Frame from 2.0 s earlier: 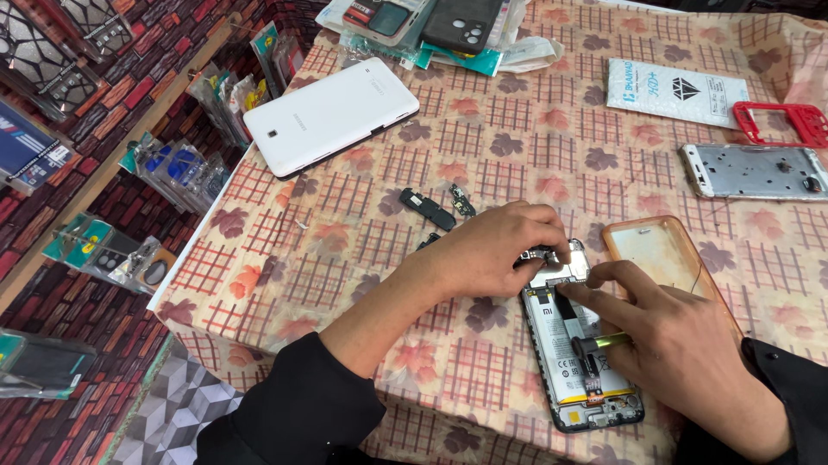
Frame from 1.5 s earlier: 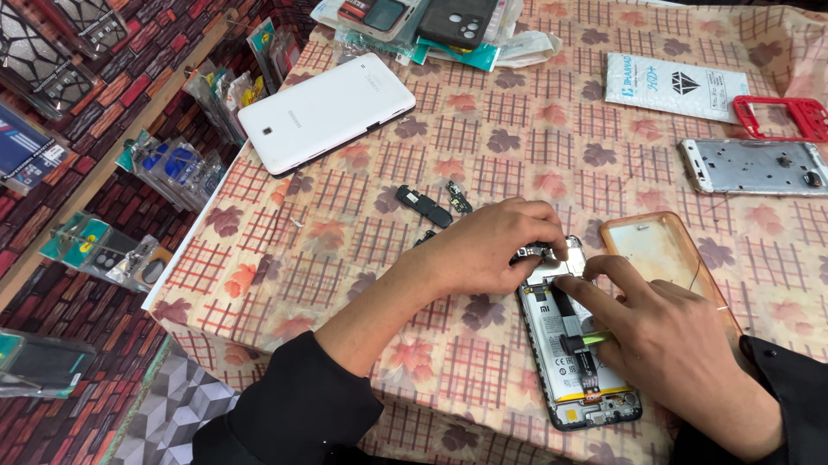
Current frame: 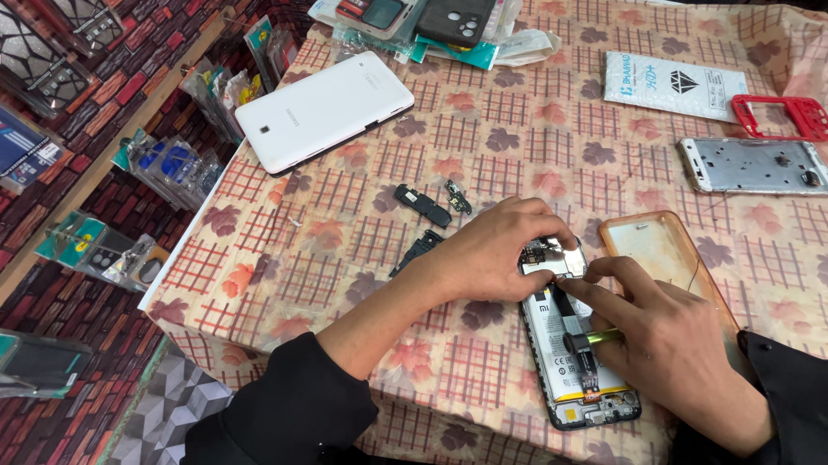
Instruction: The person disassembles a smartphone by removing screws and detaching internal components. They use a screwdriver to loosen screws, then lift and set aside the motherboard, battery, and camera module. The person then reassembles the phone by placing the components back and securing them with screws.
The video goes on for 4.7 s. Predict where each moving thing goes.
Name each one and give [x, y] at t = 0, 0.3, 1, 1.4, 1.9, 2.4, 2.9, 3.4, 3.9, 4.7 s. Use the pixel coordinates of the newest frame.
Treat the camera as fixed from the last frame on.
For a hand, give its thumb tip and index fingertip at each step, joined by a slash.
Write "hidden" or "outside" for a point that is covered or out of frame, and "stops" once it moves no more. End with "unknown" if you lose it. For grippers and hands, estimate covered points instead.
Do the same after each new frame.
green and black screwdriver: [604, 336] [597, 332] [598, 347] [599, 346] [591, 322] [594, 319] [654, 307] [648, 312] [645, 315] [668, 304]
black plastic motherboard cover: [417, 252] [417, 252] [417, 252] [417, 252] [417, 252] [417, 252] [417, 252] [417, 252] [417, 252] [533, 238]
narrow black speaker module: [422, 205] [422, 205] [422, 205] [422, 205] [422, 205] [422, 205] [433, 205] [446, 206] hidden hidden
left hand: [545, 280]/[566, 249] [548, 273]/[571, 243] [555, 264]/[576, 225] [543, 244]/[556, 220] [542, 237]/[557, 222] [465, 174]/[455, 139] [451, 224]/[440, 190] [449, 227]/[451, 184] [467, 228]/[459, 188] [526, 222]/[525, 204]
right hand: [602, 317]/[565, 282] [601, 323]/[563, 274] [625, 346]/[565, 277] [620, 345]/[564, 278] [612, 320]/[560, 247] [616, 318]/[564, 248] [645, 292]/[623, 231] [636, 301]/[624, 245] [631, 309]/[616, 242] [649, 303]/[605, 241]

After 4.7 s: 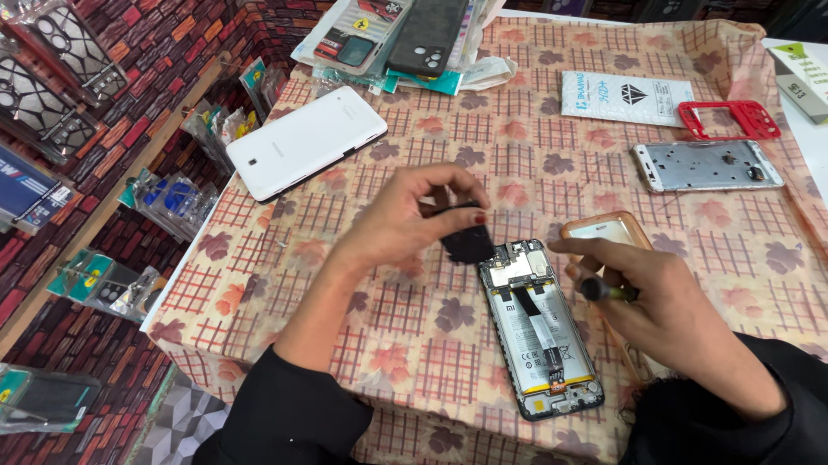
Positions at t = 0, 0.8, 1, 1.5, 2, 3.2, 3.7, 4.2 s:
green and black screwdriver: [616, 293] [592, 279] [587, 282] [577, 288] [576, 290] [596, 253] [648, 221] [641, 222]
black plastic motherboard cover: [466, 236] [514, 262] [514, 266] [514, 266] [512, 267] [520, 265] stops
left hand: [481, 226]/[480, 210] [514, 301]/[520, 273] [515, 303]/[536, 249] [507, 302]/[538, 249] [505, 302]/[532, 255] [503, 283]/[517, 265] stops
right hand: [600, 294]/[557, 240] [574, 283]/[566, 261] [573, 292]/[564, 267] [568, 297]/[553, 267] [565, 298]/[552, 270] [591, 271]/[581, 247] [640, 220]/[629, 217] [630, 220]/[624, 216]

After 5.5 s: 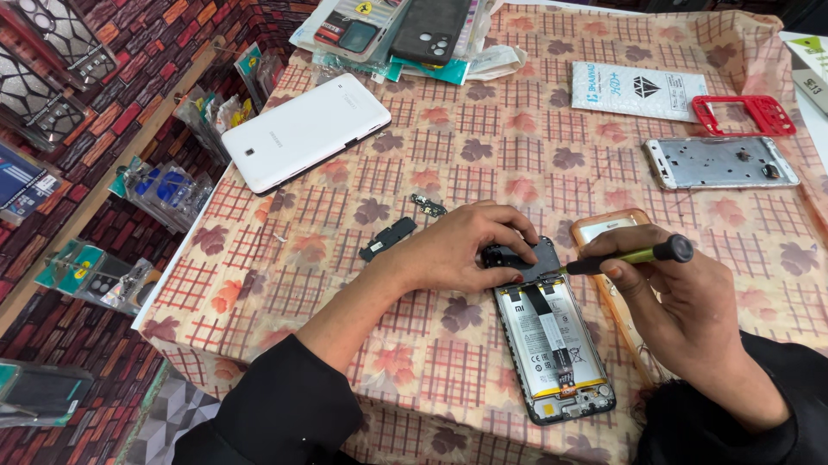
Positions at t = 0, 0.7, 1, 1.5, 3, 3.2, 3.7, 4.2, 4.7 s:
green and black screwdriver: [624, 260] [621, 261] [618, 262] [609, 247] [600, 240] [634, 231] [596, 268] [590, 284] [666, 287]
left hand: [515, 283]/[528, 264] [515, 284]/[528, 265] [515, 284]/[528, 265] [516, 284]/[529, 266] [506, 291]/[521, 260] [504, 293]/[507, 267] [503, 286]/[497, 269] stops
right hand: [610, 265]/[603, 247] [608, 264]/[605, 246] [602, 266]/[601, 250] [595, 265]/[654, 216] [575, 266]/[646, 218] [593, 257]/[686, 195] [559, 283]/[647, 247] [560, 297]/[634, 276] [643, 318]/[720, 264]

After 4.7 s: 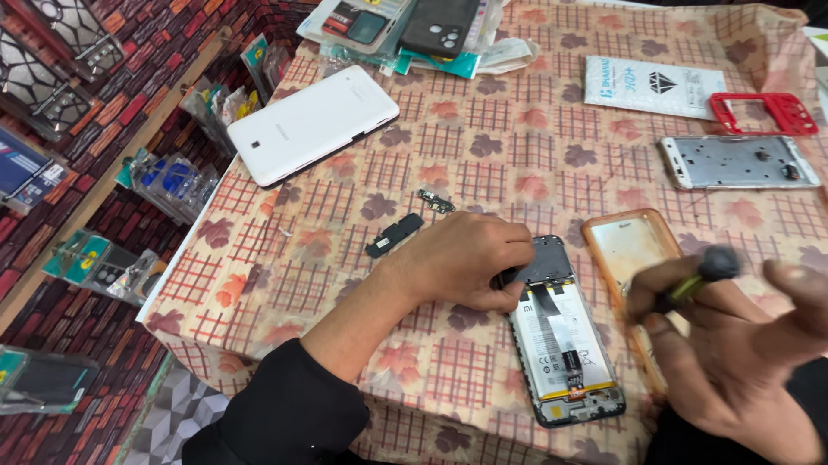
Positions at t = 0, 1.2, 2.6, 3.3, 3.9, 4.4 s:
green and black screwdriver: [682, 288] [575, 370] [661, 234] [663, 233] [686, 233] [625, 236]
opened smartphone with exposed battery: [560, 332] [560, 332] [560, 332] [562, 334] [572, 342] [576, 348]
black plastic motherboard cover: [543, 261] [543, 261] [543, 261] [546, 262] [565, 271] [569, 276]
left hand: [515, 287]/[503, 269] [515, 284]/[506, 271] [500, 276]/[512, 262] [504, 273]/[508, 256] [525, 276]/[536, 251] [526, 267]/[551, 240]
right hand: [657, 319]/[740, 265] [576, 380]/[542, 312] [637, 251]/[691, 185] [641, 252]/[698, 192] [660, 244]/[745, 188] [595, 255]/[680, 206]

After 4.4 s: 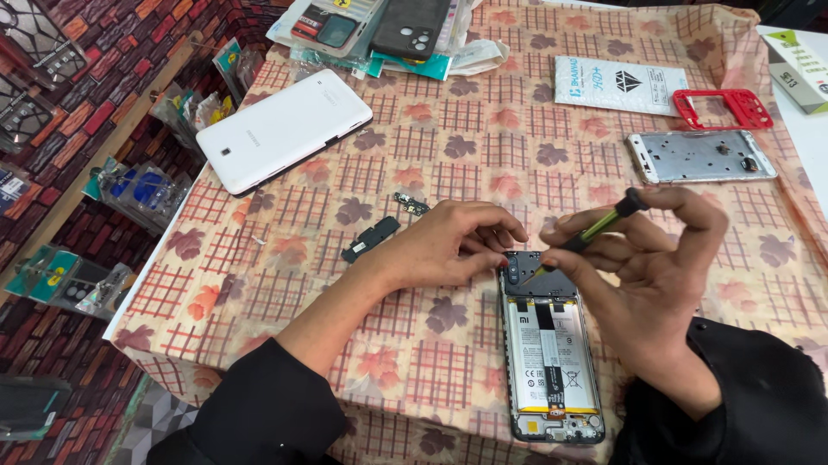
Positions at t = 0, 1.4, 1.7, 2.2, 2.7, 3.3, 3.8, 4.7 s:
green and black screwdriver: [589, 232] [592, 244] [587, 249] [599, 253] [593, 257] [583, 258] [564, 238] [555, 255]
left hand: [499, 266]/[522, 238] [507, 311]/[503, 291] [502, 302]/[507, 289] [504, 299]/[513, 290] [504, 301]/[515, 292] [502, 308]/[510, 295] [507, 299]/[516, 288] [500, 307]/[515, 291]
right hand: [562, 252]/[638, 201] [559, 263]/[636, 219] [555, 266]/[637, 220] [564, 269]/[644, 221] [566, 274]/[647, 226] [552, 279]/[637, 225] [552, 271]/[612, 206] [540, 284]/[594, 232]

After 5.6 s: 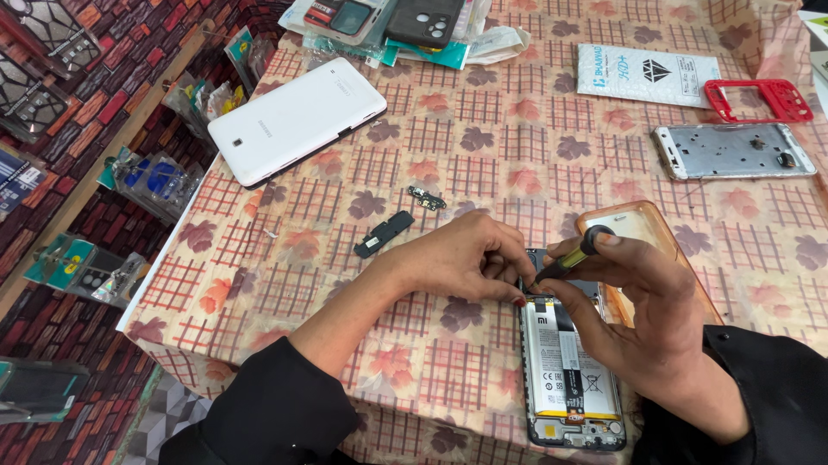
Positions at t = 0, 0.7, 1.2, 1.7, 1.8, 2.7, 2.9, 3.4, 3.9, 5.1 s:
green and black screwdriver: [572, 258] [566, 275] [670, 199] [663, 205] [666, 204] [618, 215] [609, 217] [603, 219] [585, 235] [585, 235]
black plastic motherboard cover: [545, 267] [545, 267] [545, 267] [545, 267] [545, 267] [564, 280] stops
left hand: [515, 305]/[528, 287] [507, 247]/[518, 236] [505, 260]/[514, 249] [505, 260]/[516, 251] [506, 260]/[515, 252] [517, 280]/[522, 255] [520, 282]/[523, 256] [518, 280]/[520, 257] [517, 281]/[520, 257] [524, 306]/[529, 247]
right hand: [554, 288]/[607, 239] [524, 292]/[606, 256] [662, 220]/[712, 141] [651, 224]/[700, 149] [655, 222]/[706, 147] [594, 234]/[676, 184] [590, 237]/[666, 187] [583, 239]/[656, 191] [556, 254]/[624, 204] [560, 258]/[634, 219]

